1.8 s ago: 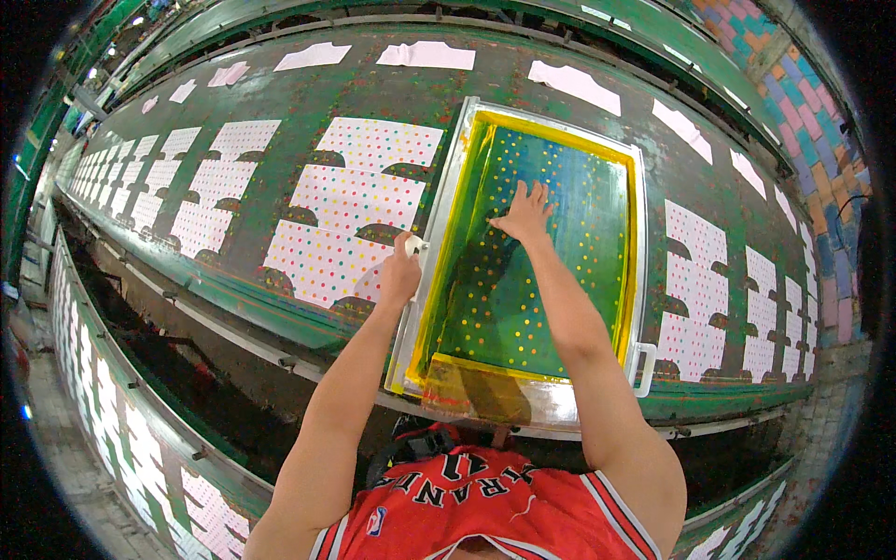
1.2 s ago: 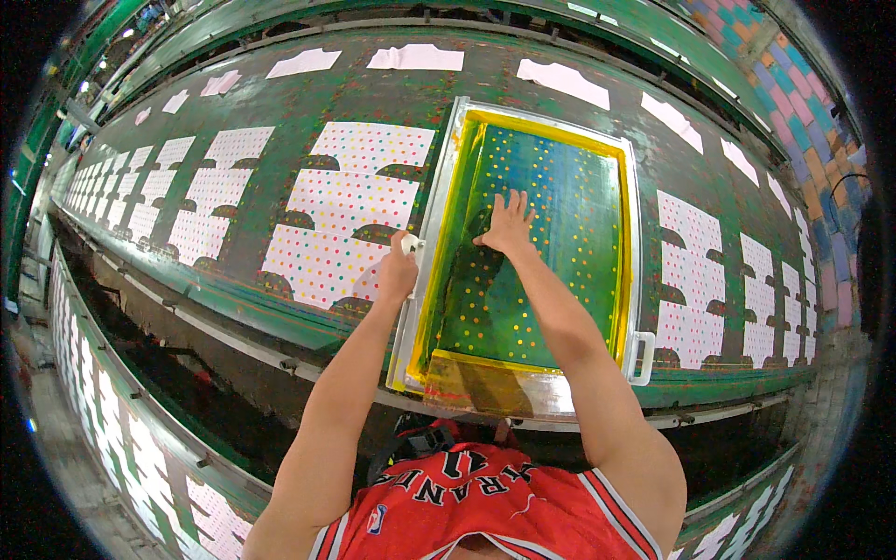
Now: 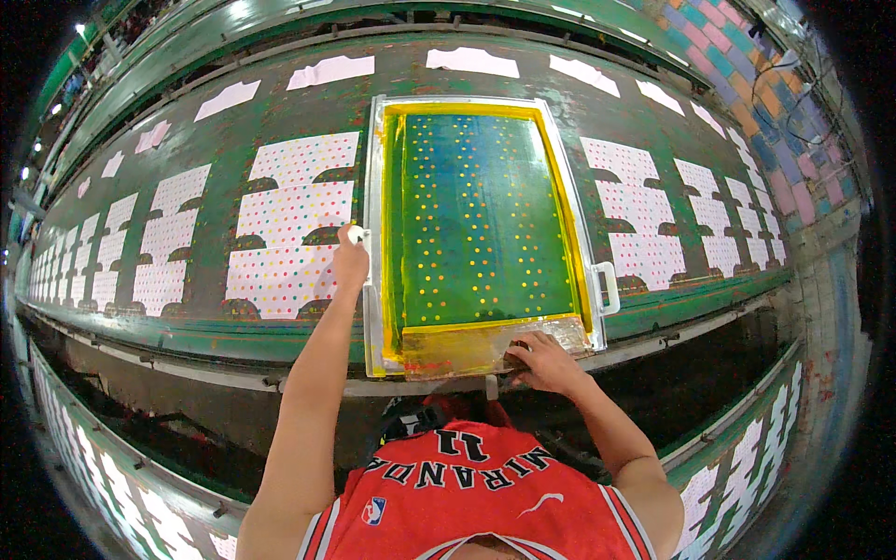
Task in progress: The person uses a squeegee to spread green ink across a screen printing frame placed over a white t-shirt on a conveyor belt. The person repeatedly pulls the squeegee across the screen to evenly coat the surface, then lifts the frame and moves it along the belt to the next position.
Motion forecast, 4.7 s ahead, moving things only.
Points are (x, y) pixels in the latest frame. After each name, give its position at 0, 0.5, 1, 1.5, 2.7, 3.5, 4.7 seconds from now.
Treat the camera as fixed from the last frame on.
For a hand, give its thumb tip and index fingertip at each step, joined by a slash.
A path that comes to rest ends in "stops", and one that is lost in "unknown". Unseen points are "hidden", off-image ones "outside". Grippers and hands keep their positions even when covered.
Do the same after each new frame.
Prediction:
wooden squeegee: (493, 349) (494, 333) (495, 349) (489, 269) (474, 118) (493, 207) (504, 346)
right hand: (518, 379)/(511, 350) (493, 342)/(500, 327) (503, 366)/(507, 350) (491, 288)/(492, 271) (468, 125)/(476, 120) (475, 222)/(497, 210) (580, 310)/(588, 298)

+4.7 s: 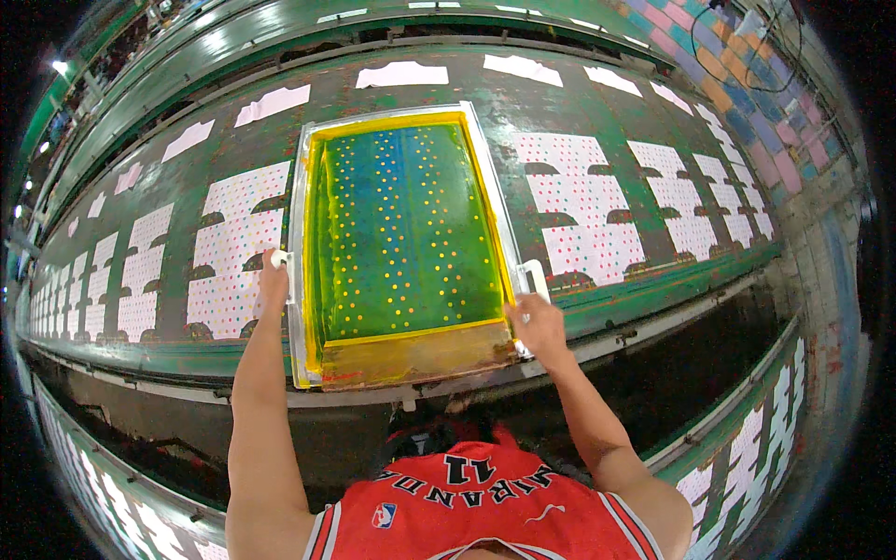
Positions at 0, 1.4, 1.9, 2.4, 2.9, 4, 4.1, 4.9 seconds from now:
aluminum screen printing frame with green mesh: (406, 241) (502, 203) (565, 208) (577, 210) (585, 213) (576, 222) (575, 218) (566, 211)
wooden squeegee: (419, 357) (528, 323) (588, 319) (594, 315) (597, 314) (602, 317) (601, 313) (550, 141)
left hand: (281, 265)/(272, 247) (357, 235)/(345, 218) (451, 242)/(437, 221) (466, 243)/(451, 224) (478, 241)/(464, 222) (484, 239)/(469, 223) (484, 236)/(469, 222) (477, 237)/(466, 231)
right hand: (499, 315)/(511, 301) (621, 240)/(624, 246) (657, 250)/(662, 261) (665, 249)/(668, 261) (664, 255)/(671, 252) (622, 321)/(621, 311) (620, 321)/(619, 309) (554, 144)/(558, 141)

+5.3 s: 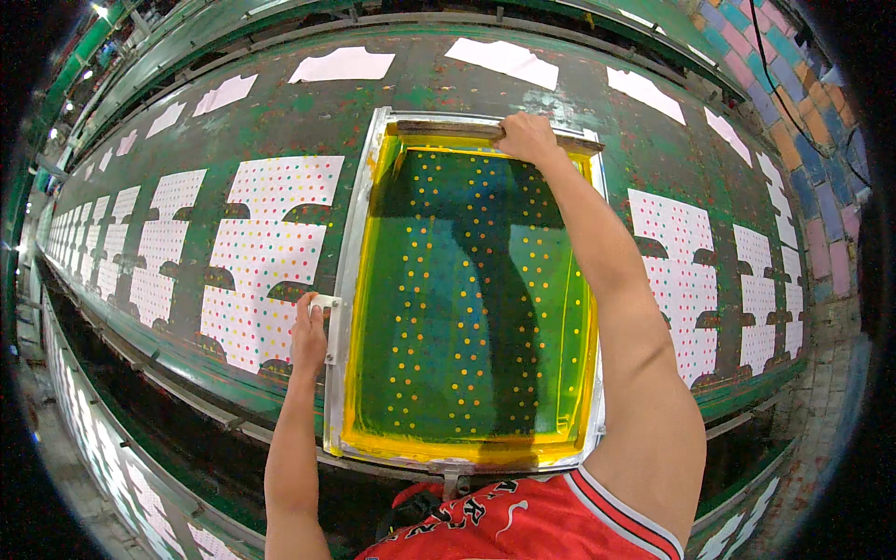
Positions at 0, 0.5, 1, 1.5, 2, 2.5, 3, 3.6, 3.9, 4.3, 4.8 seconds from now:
aluminum screen printing frame with green mesh: (473, 283) (473, 288) (480, 299) (478, 292) (531, 311) (669, 313) (686, 315) (660, 303) (664, 307) stops
wooden squeegee: (500, 133) (499, 194) (478, 411) (460, 443) (500, 445) (644, 426) (661, 425) (664, 425) (662, 418) (670, 411) (670, 365)
left hand: (315, 305)/(314, 293) (316, 302)/(317, 290) (322, 290)/(318, 276) (327, 288)/(318, 269) (331, 274)/(331, 271) (538, 319)/(528, 305) (574, 324)/(564, 313) (564, 319)/(554, 310) (569, 320)/(558, 310) (579, 322)/(573, 293) (579, 320)/(567, 299)
right hand: (502, 143)/(511, 138) (502, 201)/(513, 193) (480, 428)/(488, 417) (555, 424)/(571, 415) (657, 373)/(643, 382) (737, 358)/(720, 376) (743, 359)/(727, 376) (686, 442)/(692, 416) (682, 434)/(685, 416) (680, 423)/(683, 413) (674, 381)/(680, 371)

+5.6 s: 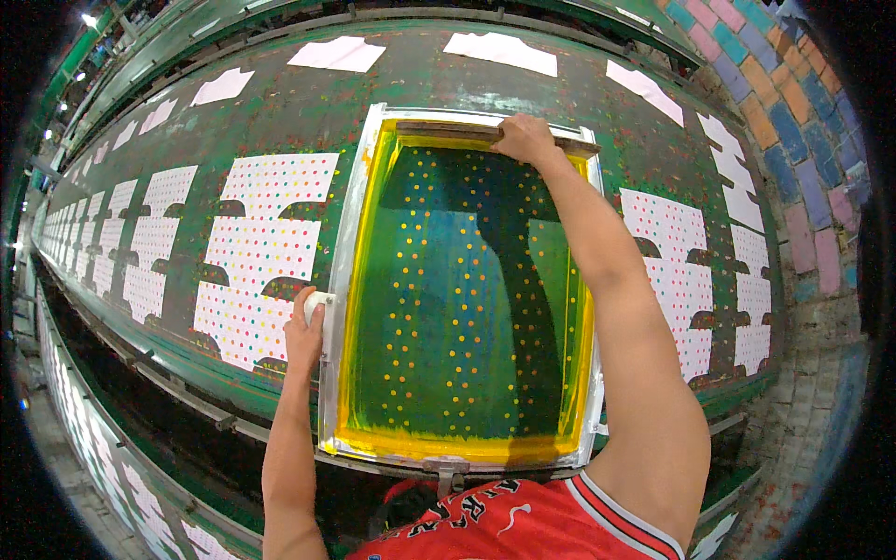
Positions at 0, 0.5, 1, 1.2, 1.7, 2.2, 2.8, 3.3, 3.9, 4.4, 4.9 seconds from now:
aluminum screen printing frame with green mesh: (472, 283) (469, 282) (471, 297) (474, 297) (472, 295) (515, 313) (669, 308) (678, 313) (655, 304) stops
wooden squeegee: (497, 136) (499, 149) (485, 337) (474, 416) (461, 445) (493, 445) (645, 423) (657, 419) (651, 416) (647, 413) (662, 400)
left hand: (319, 307)/(311, 288) (318, 303)/(311, 285) (321, 294)/(314, 273) (323, 291)/(315, 269) (326, 294)/(316, 264) (319, 291)/(316, 253) (541, 327)/(537, 296) (569, 324)/(565, 298) (554, 321)/(552, 291) (564, 323)/(558, 295) (566, 317)/(566, 288)
right hand: (495, 147)/(506, 136) (502, 157)/(511, 149) (491, 350)/(500, 341) (479, 430)/(485, 419) (559, 421)/(583, 407) (639, 373)/(628, 385) (728, 360)/(718, 377) (733, 361)/(725, 371) (676, 455)/(681, 422) (670, 441)/(664, 427) (672, 415)/(677, 402)

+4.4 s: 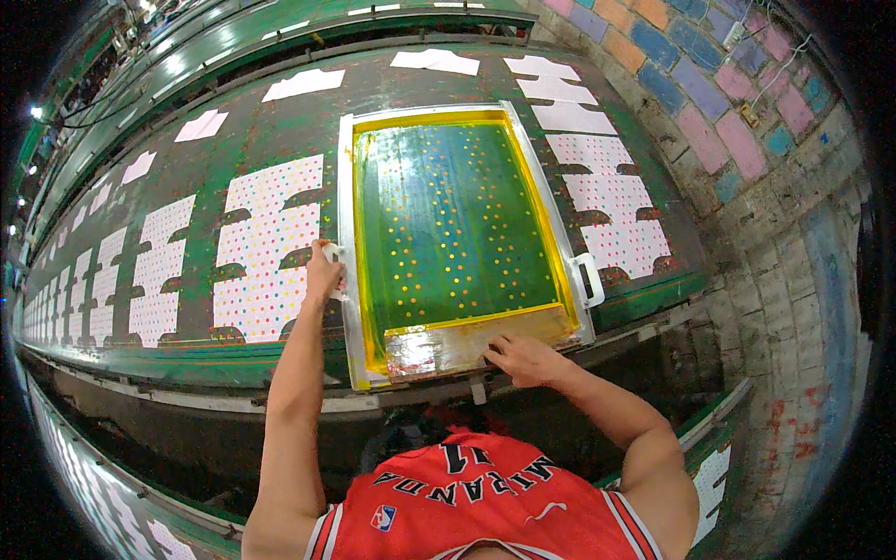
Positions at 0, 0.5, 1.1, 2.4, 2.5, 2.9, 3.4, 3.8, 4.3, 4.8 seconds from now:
aluminum screen printing frame with green mesh: (454, 235) (451, 233) (450, 239) (447, 222) (444, 222) (439, 223) (443, 228) (450, 236) (447, 234) (444, 227)
wooden squeegee: (477, 344) (479, 324) (497, 346) (449, 147) (447, 137) (426, 113) (437, 211) (462, 322) (480, 274) (448, 143)
right hand: (512, 370)/(489, 353) (487, 335)/(488, 320) (506, 359)/(506, 343) (448, 154)/(457, 145) (445, 147)/(456, 138) (425, 127)/(432, 118) (440, 220)/(446, 209) (464, 336)/(469, 321) (484, 283)/(487, 272) (446, 150)/(454, 144)

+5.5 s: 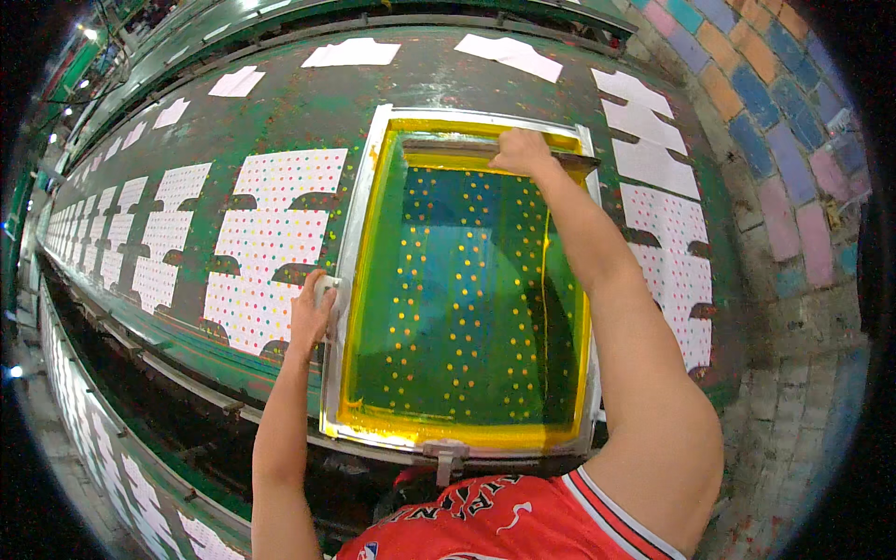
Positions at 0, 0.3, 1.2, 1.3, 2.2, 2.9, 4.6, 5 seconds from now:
aluminum screen printing frame with green mesh: (468, 274) (470, 278) (473, 284) (479, 299) (659, 296) (670, 302) (660, 299) (657, 289)
wooden squeegee: (500, 153) (495, 251) (464, 427) (464, 427) (642, 414) (653, 412) (671, 330) (678, 219)
left hand: (333, 291)/(323, 271) (332, 284)/(324, 263) (330, 285)/(324, 254) (329, 284)/(324, 254) (523, 304)/(520, 274) (560, 309)/(555, 280) (563, 317)/(557, 287) (570, 317)/(559, 293)
right hand: (492, 166)/(508, 154) (486, 263)/(506, 251) (563, 399)/(579, 392) (617, 371)/(631, 368) (734, 341)/(725, 357) (736, 347)/(730, 357) (686, 341)/(687, 330) (672, 225)/(678, 218)

